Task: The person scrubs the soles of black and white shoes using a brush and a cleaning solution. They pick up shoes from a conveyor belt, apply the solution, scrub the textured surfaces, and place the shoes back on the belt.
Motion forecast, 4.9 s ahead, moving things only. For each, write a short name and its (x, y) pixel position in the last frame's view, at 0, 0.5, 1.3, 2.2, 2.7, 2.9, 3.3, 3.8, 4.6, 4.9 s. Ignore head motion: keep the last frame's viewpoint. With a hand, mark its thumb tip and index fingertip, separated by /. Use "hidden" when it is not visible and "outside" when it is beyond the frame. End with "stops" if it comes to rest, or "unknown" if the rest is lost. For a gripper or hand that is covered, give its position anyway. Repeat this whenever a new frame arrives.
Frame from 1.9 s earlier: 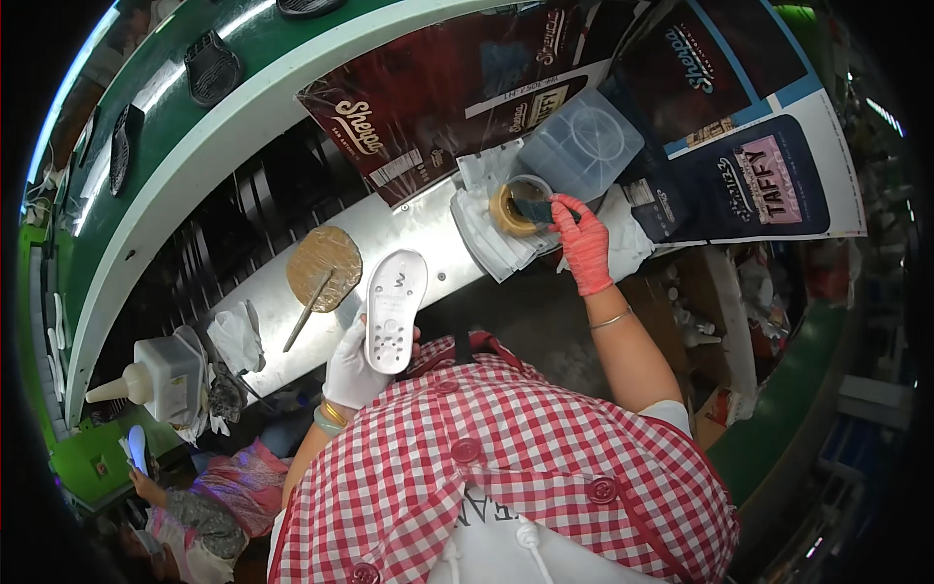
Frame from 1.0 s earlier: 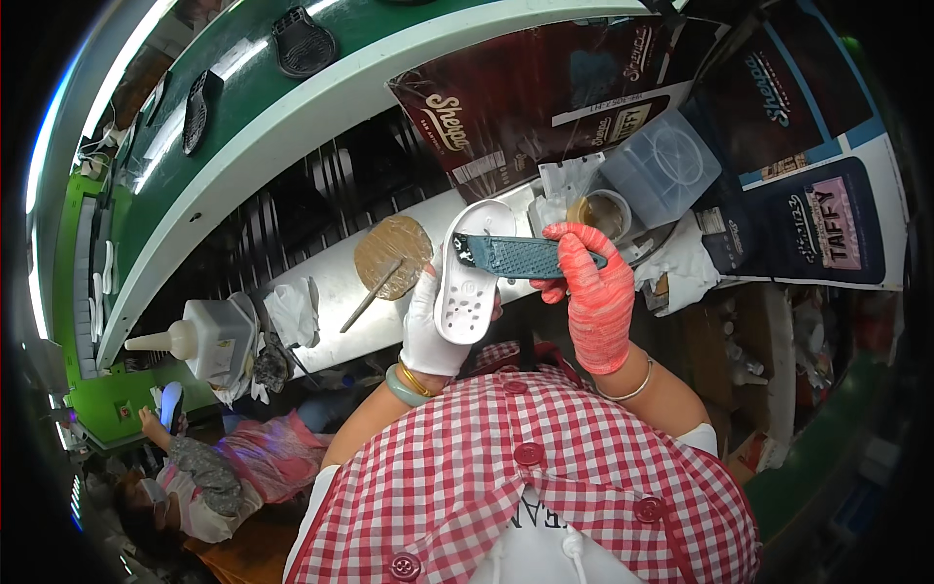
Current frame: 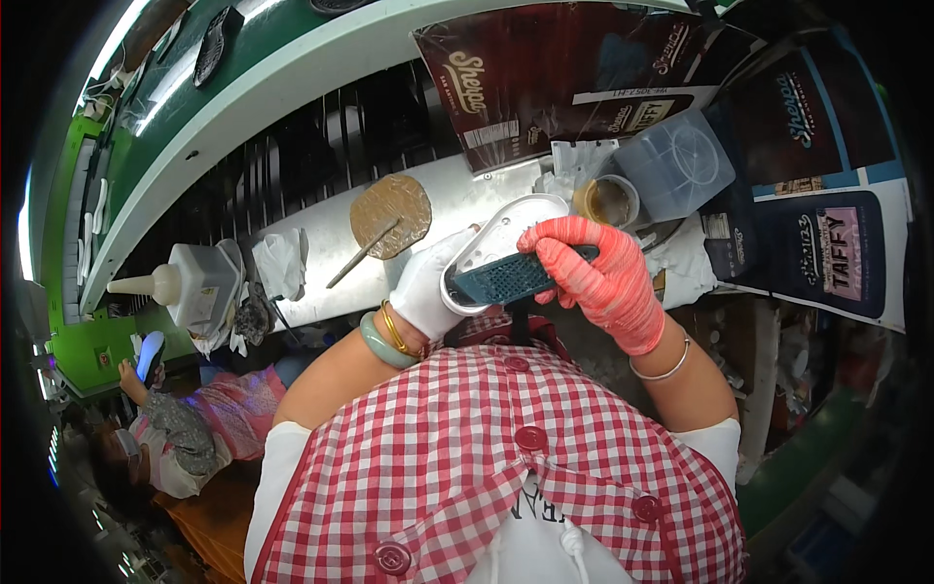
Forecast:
dark teal scrub brush: (514, 276) (494, 301) (633, 224) (624, 240) (647, 228) (641, 220) (626, 214) (584, 229) (546, 263) (542, 276)
white shoe sole with W mark: (504, 253) (507, 318) (440, 228) (458, 200) (456, 249) (469, 248) (475, 246) (480, 238) (498, 216) (517, 237)
left hand: (499, 269)/(501, 244) (497, 307)/(522, 299) (424, 227)/(452, 215) (466, 222)/(451, 184) (410, 238)/(459, 241) (432, 243)/(470, 247) (445, 249)/(478, 246) (440, 248)/(481, 229) (447, 221)/(498, 206) (490, 242)/(519, 235)
right hand: (545, 245)/(526, 247) (501, 270)/(496, 269) (677, 221)/(666, 218) (664, 234)/(653, 231) (669, 227)/(666, 220) (657, 218)/(655, 211) (641, 208)/(636, 205) (632, 214)/(613, 208) (585, 250)/(563, 245) (572, 251)/(550, 251)

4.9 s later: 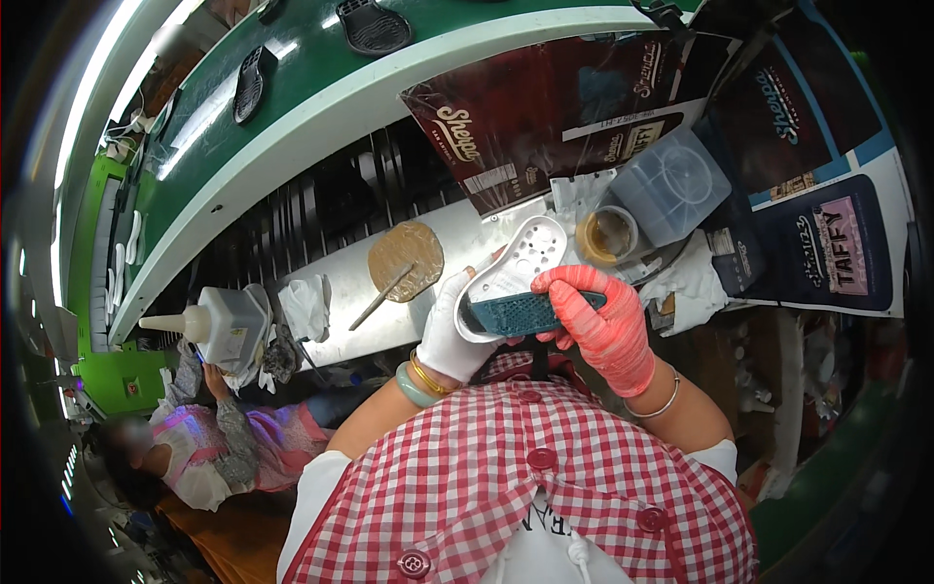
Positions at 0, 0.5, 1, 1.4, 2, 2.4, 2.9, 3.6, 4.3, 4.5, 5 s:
dark teal scrub brush: (530, 312) (509, 327) (547, 321) (533, 338) (462, 281) (389, 281) (343, 284) (352, 274) (363, 305) (367, 311) (344, 292)
white shoe sole with W mark: (511, 277) (516, 336) (517, 339) (510, 330) (400, 270) (318, 269) (330, 298) (361, 288) (367, 302) (369, 313) (371, 309)
left hand: (484, 283)/(514, 274) (496, 300)/(527, 316) (489, 307)/(532, 323) (476, 299)/(522, 315) (405, 319)/(407, 236) (351, 325)/(312, 219) (320, 302)/(305, 249) (340, 256)/(385, 280) (317, 253)/(398, 276) (325, 269)/(401, 303) (342, 274)/(404, 293)
right hand: (555, 287)/(537, 289) (513, 301)/(511, 302) (570, 309)/(559, 303) (567, 363)/(555, 339) (484, 284)/(485, 249) (403, 276)/(410, 252) (353, 267)/(360, 248) (387, 290)/(382, 248) (393, 323)/(381, 295) (399, 326)/(386, 299) (373, 311)/(365, 286)

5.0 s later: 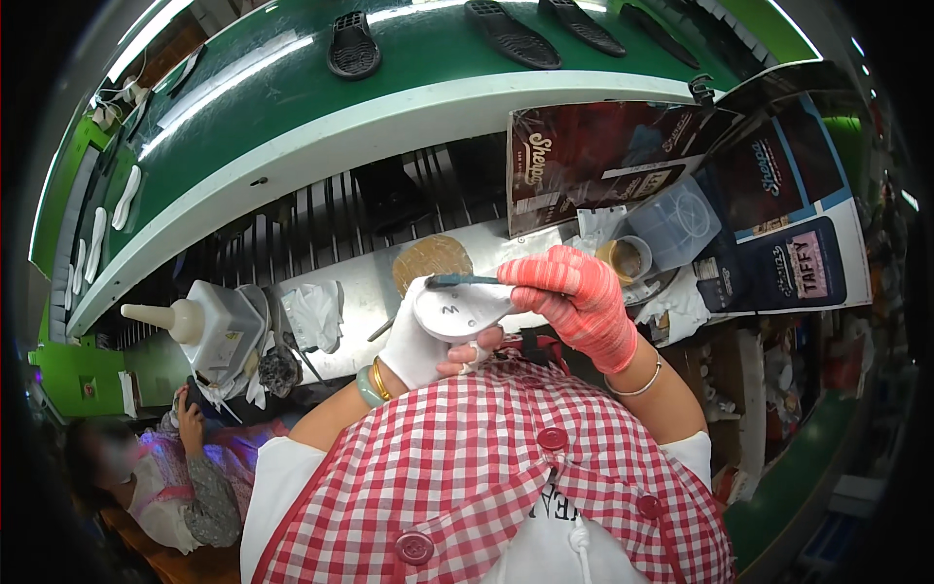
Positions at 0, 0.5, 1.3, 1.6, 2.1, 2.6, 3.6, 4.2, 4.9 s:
dark teal scrub brush: (485, 280) (515, 271) (521, 237) (529, 237) (532, 249) (535, 268) (590, 251) (557, 283) (633, 256)
white shoe sole with W mark: (467, 307) (461, 298) (467, 281) (476, 277) (486, 278) (482, 280) (441, 269) (438, 304) (404, 219)
left hand: (436, 269)/(505, 292) (427, 272)/(496, 290) (427, 266)/(486, 275) (442, 272)/(492, 274) (478, 302)/(481, 251) (476, 309)/(462, 257) (479, 312)/(451, 242) (431, 314)/(415, 274) (428, 284)/(383, 192)
right hand: (517, 299)/(513, 275) (546, 278)/(538, 257) (532, 229)/(533, 217) (545, 233)/(549, 218) (547, 241)/(551, 230) (552, 259)/(553, 250) (632, 241)/(622, 232) (614, 266)/(597, 250) (694, 255)/(681, 242)

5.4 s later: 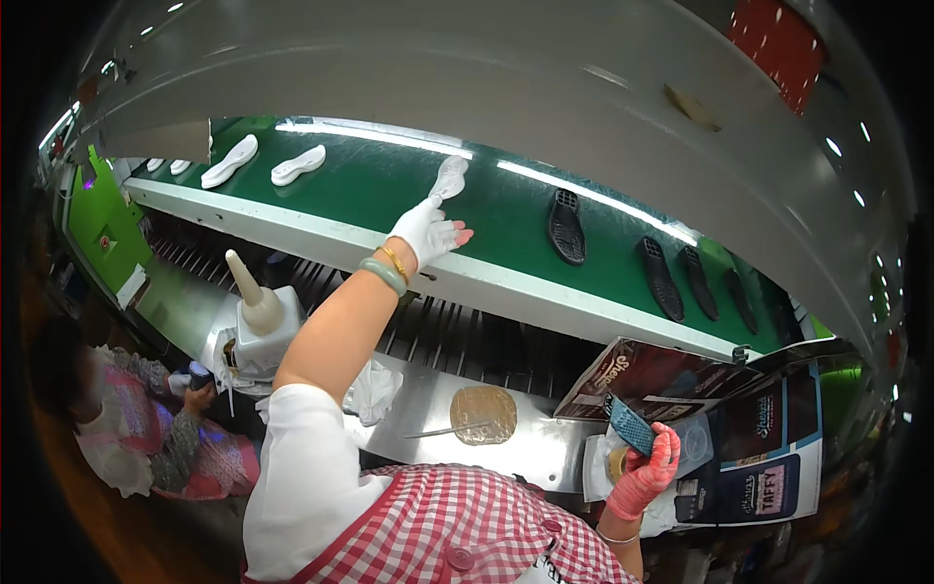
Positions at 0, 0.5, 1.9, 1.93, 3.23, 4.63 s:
dark teal scrub brush: (632, 428) (610, 442) (637, 469) (637, 469) (621, 477) (605, 510)
white shoe sole with W mark: (450, 180) (480, 188) stops
white shoe sole: (298, 165) (307, 163) (560, 492) (558, 494) (568, 480) (581, 503)
left hand: (437, 196)/(445, 216) (302, 180)/(287, 167) (543, 478)/(564, 489) (541, 479)/(561, 490) (552, 468)/(567, 488) (570, 487)/(585, 509)
right hand: (667, 435)/(662, 429) (642, 452)/(637, 446) (649, 469)/(648, 467) (648, 470)/(647, 467) (646, 475)/(633, 471) (625, 495)/(611, 497)

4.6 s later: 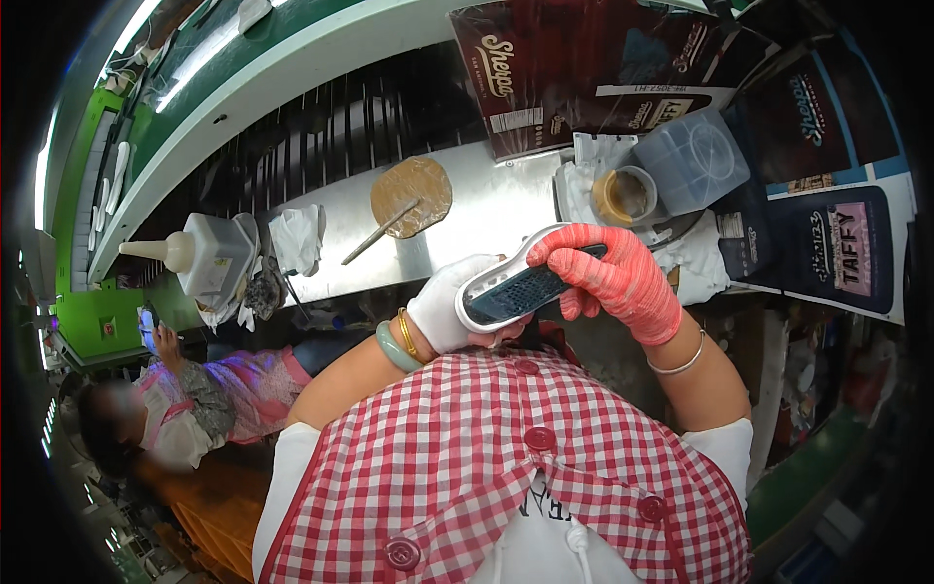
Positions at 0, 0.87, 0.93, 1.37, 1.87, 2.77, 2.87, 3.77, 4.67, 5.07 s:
dark teal scrub brush: (525, 289) (653, 205) (654, 209) (637, 209) (567, 219) (515, 299) (515, 296) (537, 210) (482, 195) (439, 200)
white shoe sole: (514, 277) (471, 240) (474, 243) (493, 249) (482, 225) (499, 278) (494, 294) (458, 224) (366, 177) (370, 230)
left hand: (494, 256)/(530, 286) (473, 259)/(488, 232) (483, 267)/(494, 235) (505, 259)/(496, 210) (454, 170)/(452, 170) (542, 289)/(548, 236) (536, 323)/(545, 270) (473, 287)/(498, 230) (393, 244)/(386, 136) (405, 241)/(357, 151)
right hand: (554, 255)/(538, 262) (683, 196)/(671, 195) (676, 201)/(667, 200) (652, 206)/(647, 201) (629, 214)/(598, 203) (560, 270)/(534, 270) (562, 260)/(534, 268) (567, 209)/(560, 178) (496, 188)/(501, 170) (455, 178)/(459, 166)

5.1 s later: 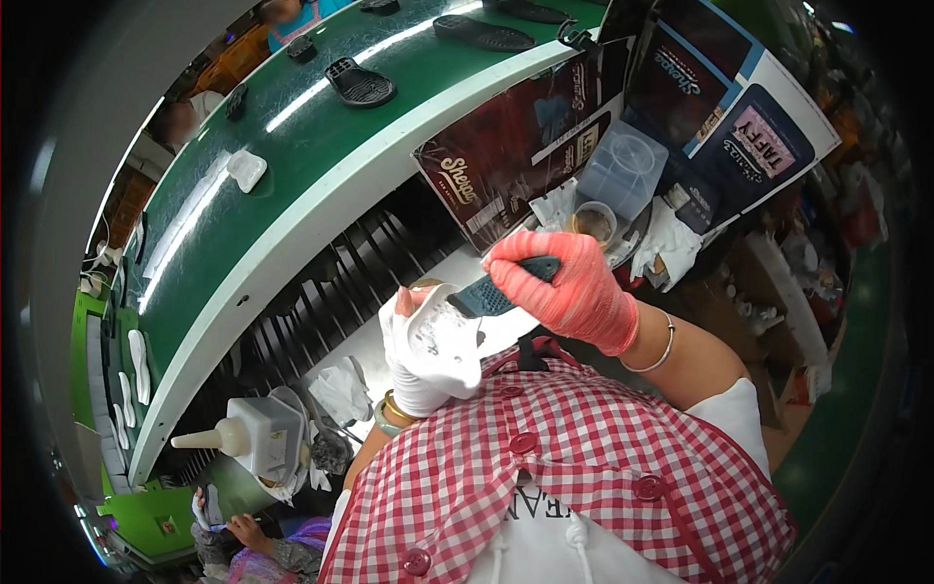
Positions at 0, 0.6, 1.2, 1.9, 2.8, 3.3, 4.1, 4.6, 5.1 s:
dark teal scrub brush: (495, 291) (496, 310) (532, 273) (492, 257) (505, 249) (514, 254) (487, 274) (495, 301) (544, 208)
white shoe sole: (441, 340) (459, 341) (457, 307) (468, 316) (453, 309) (454, 306) (448, 294) (438, 289) (443, 302)
left hand: (471, 336)/(403, 286) (448, 330)/(432, 316) (442, 313)/(395, 269) (427, 305)/(488, 306) (418, 304)/(471, 302) (427, 312)/(474, 306) (451, 326)/(433, 275) (439, 323)/(420, 276) (403, 314)/(457, 306)
right hand: (500, 271)/(495, 263) (506, 295)/(501, 284) (550, 242)/(541, 244) (512, 261)/(502, 242) (510, 248)/(511, 228) (519, 252)/(520, 238) (499, 265)/(495, 257) (505, 289)/(500, 280) (577, 189)/(561, 180)

